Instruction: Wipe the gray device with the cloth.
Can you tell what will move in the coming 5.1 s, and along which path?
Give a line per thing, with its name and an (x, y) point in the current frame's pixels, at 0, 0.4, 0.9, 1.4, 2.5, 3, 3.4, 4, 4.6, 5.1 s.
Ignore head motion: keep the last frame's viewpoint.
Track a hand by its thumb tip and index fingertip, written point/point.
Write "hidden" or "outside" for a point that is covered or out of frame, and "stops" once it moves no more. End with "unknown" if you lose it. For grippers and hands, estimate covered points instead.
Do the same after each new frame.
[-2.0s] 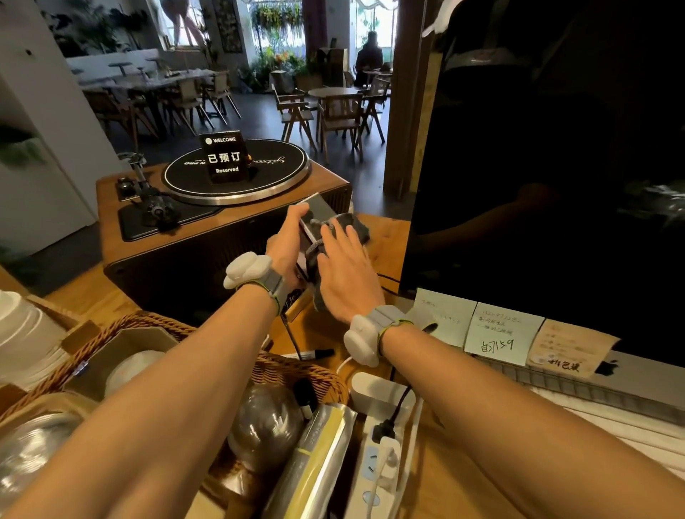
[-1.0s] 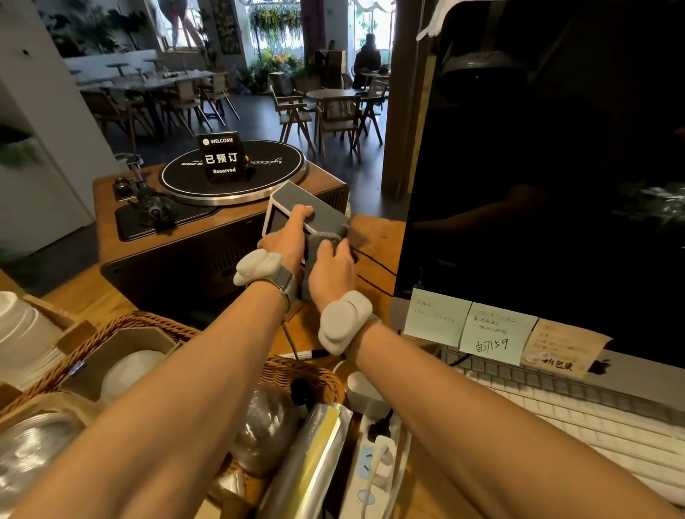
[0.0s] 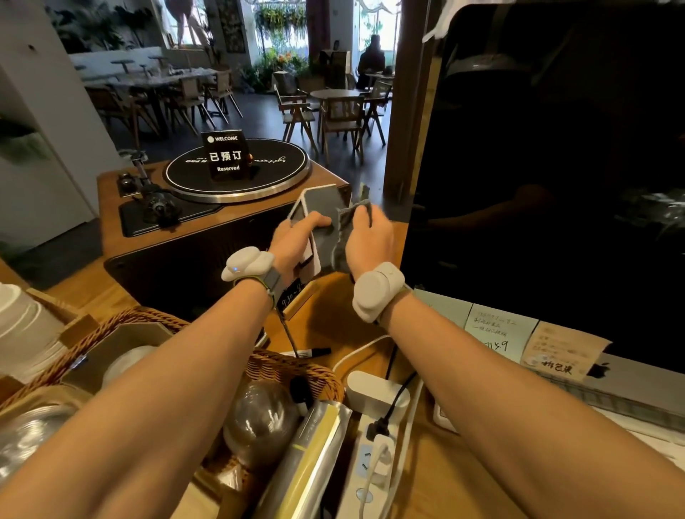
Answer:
gray and white boxy device: (320, 230) (321, 241) (321, 249) (316, 249) (314, 279) (309, 282) (307, 281) (307, 284) (316, 283) (315, 283)
dark gray cloth: (346, 233) (343, 250) (352, 244) (336, 242) (340, 261) (340, 269) (336, 270) (334, 268) (339, 251) (339, 249)
left hand: (333, 217)/(316, 225) (322, 230)/(330, 236) (326, 238)/(332, 248) (321, 235)/(331, 244) (331, 282)/(332, 237) (326, 280)/(329, 236) (324, 280)/(329, 232) (325, 287)/(336, 233) (328, 287)/(342, 237) (328, 284)/(338, 233)
right hand: (362, 206)/(347, 212) (352, 220)/(338, 231) (364, 207)/(346, 224) (352, 203)/(341, 212) (322, 217)/(321, 232) (335, 231)/(328, 234) (323, 230)/(323, 235) (322, 222)/(319, 230) (317, 205)/(320, 222) (321, 202)/(313, 229)

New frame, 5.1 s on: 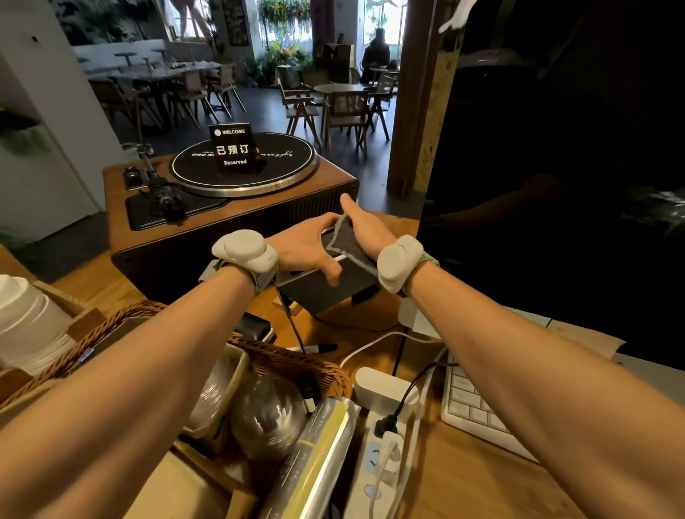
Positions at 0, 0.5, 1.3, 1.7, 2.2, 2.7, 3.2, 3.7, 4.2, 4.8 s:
gray and white boxy device: (323, 278) (323, 276) (312, 251) (318, 232) (331, 253) (339, 233) (327, 237) (328, 258) (333, 259) (340, 266)
dark gray cloth: (348, 244) (356, 260) (336, 253) (328, 227) (360, 250) (361, 257) (349, 254) (337, 251) (341, 227) (338, 241)
left hand: (337, 279)/(347, 228) (337, 278)/(340, 227) (331, 238)/(322, 220) (334, 204)/(344, 224) (344, 261)/(327, 208) (347, 267)/(326, 189) (320, 201)/(347, 226) (328, 209)/(350, 230) (331, 219)/(345, 231) (314, 193)/(346, 215)
right hand: (331, 196)/(321, 224) (330, 204)/(320, 230) (336, 200)/(323, 214) (323, 219)/(330, 188) (338, 195)/(340, 217) (327, 224)/(352, 206) (328, 219)/(340, 195) (332, 208)/(323, 207) (317, 215)/(325, 206) (306, 195)/(327, 215)

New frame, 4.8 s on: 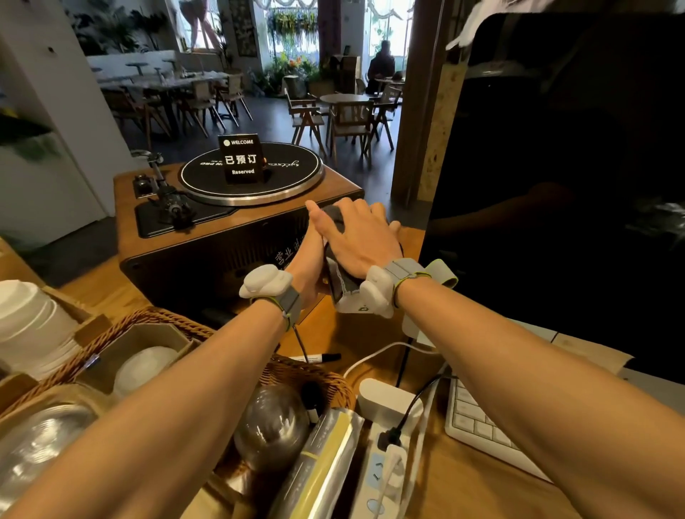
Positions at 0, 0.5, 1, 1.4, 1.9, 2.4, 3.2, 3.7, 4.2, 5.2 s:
gray and white boxy device: (345, 276) (354, 271) (358, 275) (342, 266) (331, 270) (330, 275) (338, 284) (348, 309) (355, 315) (346, 306)
dark gray cloth: (342, 251) (354, 239) (355, 245) (350, 249) (348, 259) (351, 265) (372, 294) (383, 310) (378, 307) (371, 321)
left hand: (320, 203)/(350, 226) (364, 235)/(346, 218) (374, 291)/(333, 223) (358, 274)/(306, 195) (342, 283)/(302, 199) (339, 282)/(309, 202) (322, 313)/(339, 228) (360, 306)/(339, 266) (356, 321)/(335, 282) (342, 305)/(330, 324)
right hand: (312, 206)/(332, 226) (340, 184)/(351, 224) (341, 185)/(348, 203) (327, 197)/(326, 223) (319, 204)/(315, 232) (322, 199)/(318, 234) (344, 231)/(353, 244) (346, 252)/(361, 259) (344, 258)/(359, 260) (358, 274)/(366, 282)

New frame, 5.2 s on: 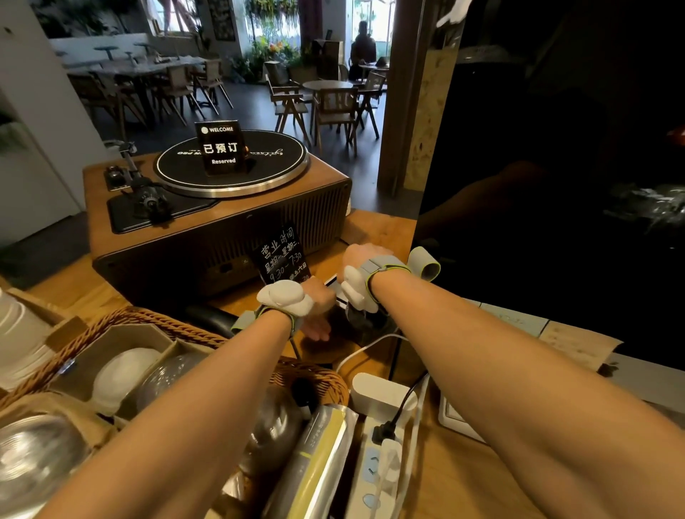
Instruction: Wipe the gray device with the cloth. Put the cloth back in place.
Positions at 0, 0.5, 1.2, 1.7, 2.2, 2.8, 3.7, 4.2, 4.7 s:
dark gray cloth: (363, 314) (359, 317) (359, 321) (373, 304) outside hidden hidden hidden hidden
left hand: (332, 298)/(321, 318) (319, 277)/(313, 279) (323, 281)/(317, 292) (347, 256)/(348, 265) outside unknown
right hand: (348, 267)/(357, 274) (346, 266)/(355, 264) (345, 280)/(353, 286) (357, 255)/(363, 261) outside unknown

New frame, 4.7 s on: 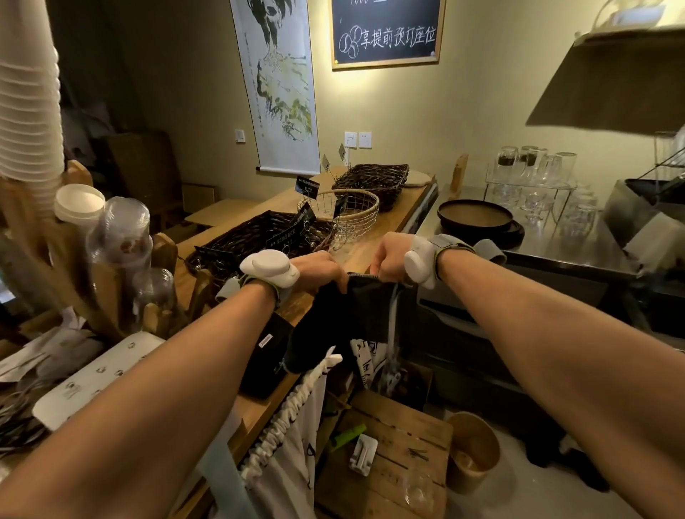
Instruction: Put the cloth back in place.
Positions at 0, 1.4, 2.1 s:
dark gray cloth: (345, 316) (330, 292) (316, 287)
left hand: (345, 287)/(347, 292) (311, 279)/(313, 269) (304, 289)/(301, 273)
right hand: (382, 272)/(381, 280) (353, 268)/(346, 258) (330, 279)/(322, 262)

